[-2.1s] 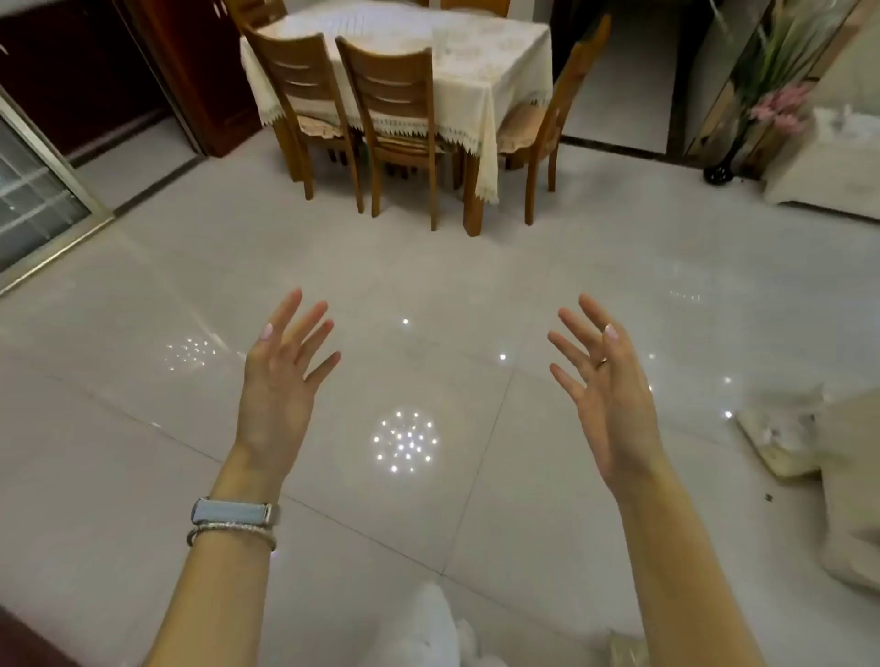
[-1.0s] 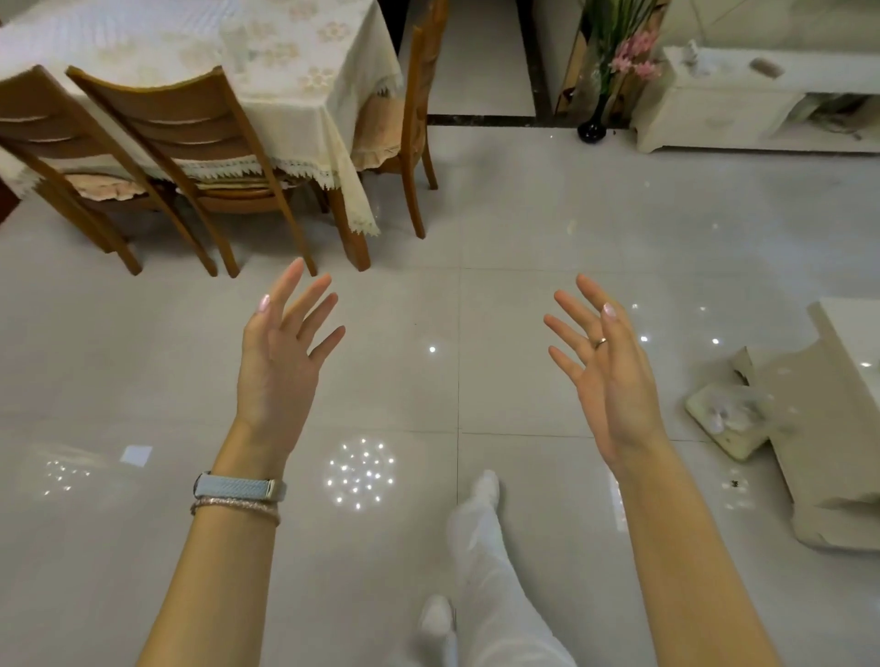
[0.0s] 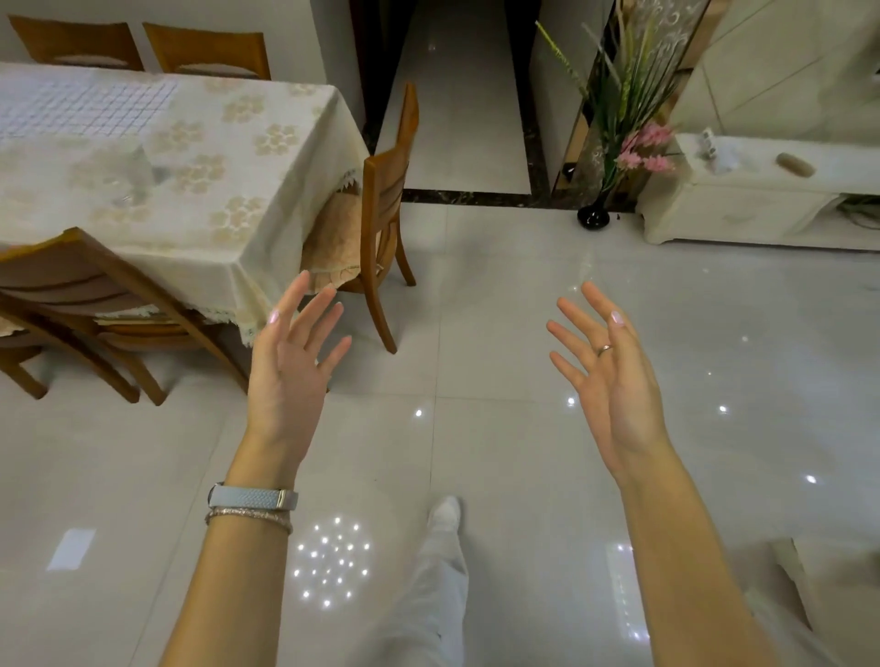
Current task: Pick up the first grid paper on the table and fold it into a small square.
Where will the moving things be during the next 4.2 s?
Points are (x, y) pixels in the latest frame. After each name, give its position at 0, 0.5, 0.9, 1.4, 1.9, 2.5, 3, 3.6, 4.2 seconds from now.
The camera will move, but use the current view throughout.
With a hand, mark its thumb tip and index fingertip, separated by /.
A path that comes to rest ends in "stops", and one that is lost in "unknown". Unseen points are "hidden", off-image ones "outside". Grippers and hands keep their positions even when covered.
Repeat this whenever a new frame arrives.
left hand: (283, 306)/(310, 273) (387, 100)/(404, 92) (439, 33)/(449, 27) outside outside outside outside outside outside
right hand: (610, 312)/(582, 284) (601, 119)/(582, 109) (601, 41)/(585, 35) outside outside outside outside outside outside

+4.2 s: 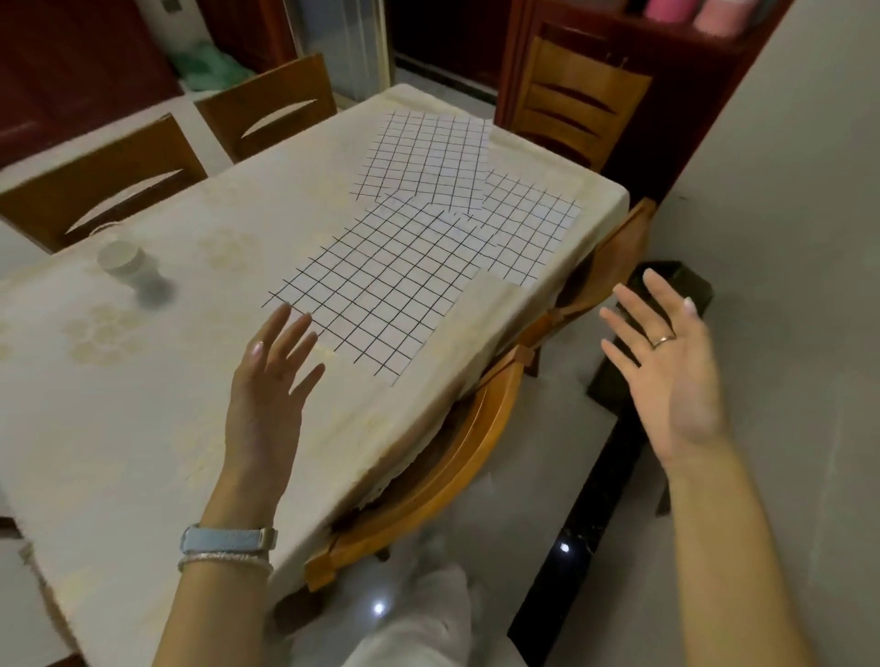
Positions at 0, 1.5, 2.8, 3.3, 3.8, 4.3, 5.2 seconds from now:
white grid paper sheet: (384, 282) (384, 282) (384, 282) (379, 283) (397, 285) (399, 299) (396, 294)
left hand: (270, 341)/(291, 302) (368, 346)/(354, 350) (334, 335)/(335, 340) (401, 244)/(402, 249) (419, 277)/(390, 275) (424, 290)/(394, 284) (408, 299)/(401, 306)
right hand: (682, 300)/(644, 272) (429, 291)/(406, 285) (385, 317)/(366, 317) (366, 236)/(360, 235) (436, 225)/(435, 225) (443, 237)/(442, 234) (461, 249)/(455, 238)

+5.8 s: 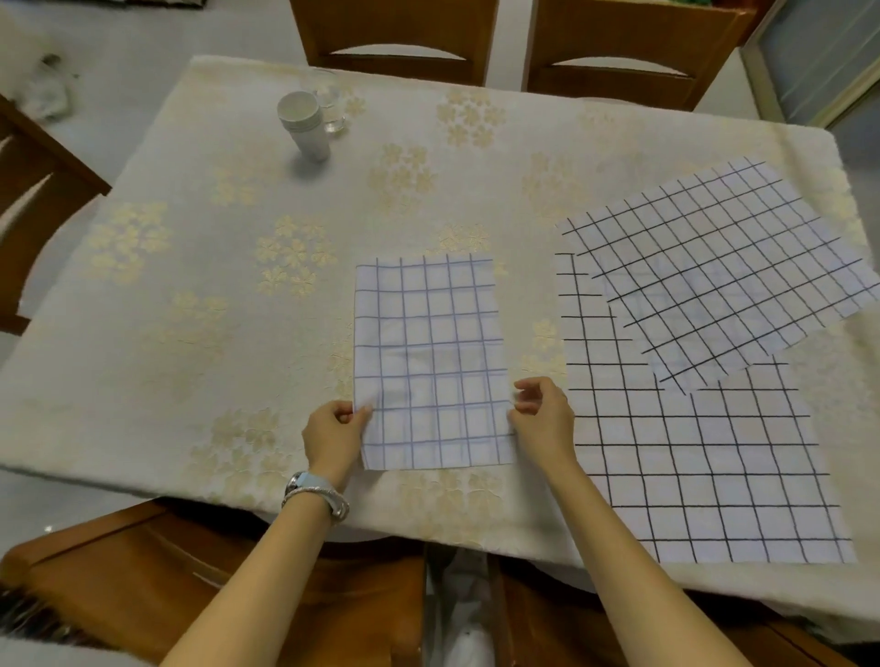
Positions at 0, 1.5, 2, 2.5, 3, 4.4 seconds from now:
white grid paper sheet: (432, 362) (398, 364) (402, 370) (406, 363) (400, 363) (398, 361)
left hand: (366, 404)/(365, 416) (330, 439)/(340, 428) (320, 399)/(324, 404) (325, 362)/(327, 378) (322, 360)/(312, 368) (326, 364)/(300, 339)
right hand: (515, 413)/(518, 388) (479, 418)/(466, 415) (478, 369)/(484, 379) (467, 328)/(473, 337) (459, 316)/(472, 324) (409, 359)/(413, 320)

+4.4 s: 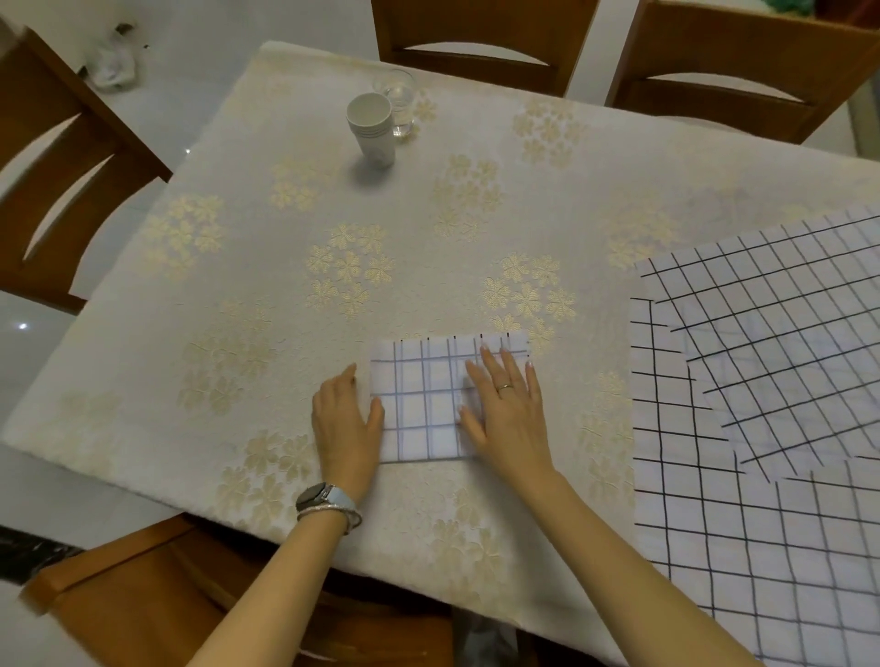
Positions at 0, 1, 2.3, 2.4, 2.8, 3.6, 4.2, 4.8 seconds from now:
white grid paper sheet: (448, 397) (454, 395) (495, 397) (494, 400) (492, 399) (504, 398) (476, 436) (117, 534)
left hand: (375, 398)/(351, 367) (404, 412)/(400, 416) (495, 428)/(477, 379) (501, 432)/(476, 376) (504, 441)/(473, 359) (478, 390)/(476, 390) (427, 427)/(434, 416) (19, 543)/(48, 519)
right hand: (465, 405)/(474, 362) (453, 438)/(461, 388) (527, 395)/(526, 359) (510, 396)/(516, 355) (502, 397)/(516, 353) (528, 413)/(554, 371) (505, 425)/(492, 409) (162, 500)/(149, 478)

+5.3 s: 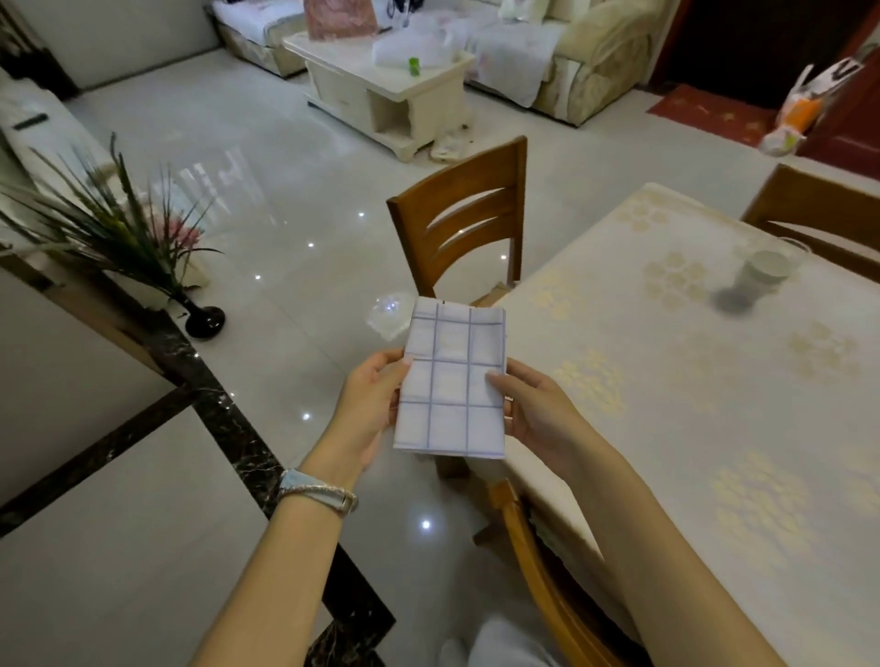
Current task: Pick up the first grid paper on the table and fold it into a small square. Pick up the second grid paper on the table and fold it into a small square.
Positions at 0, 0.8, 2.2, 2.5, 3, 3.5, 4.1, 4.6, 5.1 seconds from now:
white grid paper sheet: (452, 380) (332, 242) (373, 68) (440, 57) (539, 58) (601, 95) (661, 167) (672, 202) (677, 184)
left hand: (411, 356)/(419, 353) (294, 224)/(304, 223) (353, 48)/(362, 51) (427, 40)/(433, 41) (544, 49)/(550, 53) (613, 89)/(619, 94) (679, 165)/(682, 174) (687, 204)/(693, 211) (746, 140)/(748, 151)
right hand: (489, 371)/(474, 358) (360, 227)/(350, 224) (386, 64)/(383, 62) (451, 58)/(451, 53) (545, 68)/(551, 62) (600, 113)/(611, 111) (649, 184)/(661, 184) (658, 212)/(658, 226) (679, 162)/(688, 172)

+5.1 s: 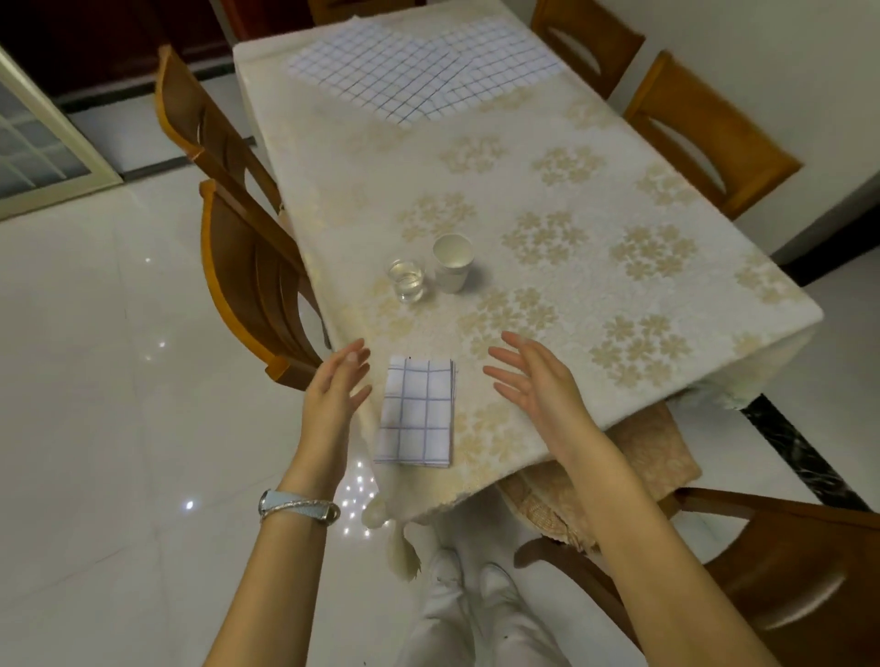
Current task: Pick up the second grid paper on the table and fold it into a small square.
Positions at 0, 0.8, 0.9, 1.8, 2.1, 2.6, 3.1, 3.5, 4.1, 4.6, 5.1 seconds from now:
left hand: (353, 351)/(363, 339) (727, 364)/(761, 323) (847, 415)/(870, 370) outside outside outside outside outside outside outside outside
right hand: (518, 342)/(500, 333) outside outside outside outside outside outside outside outside outside outside

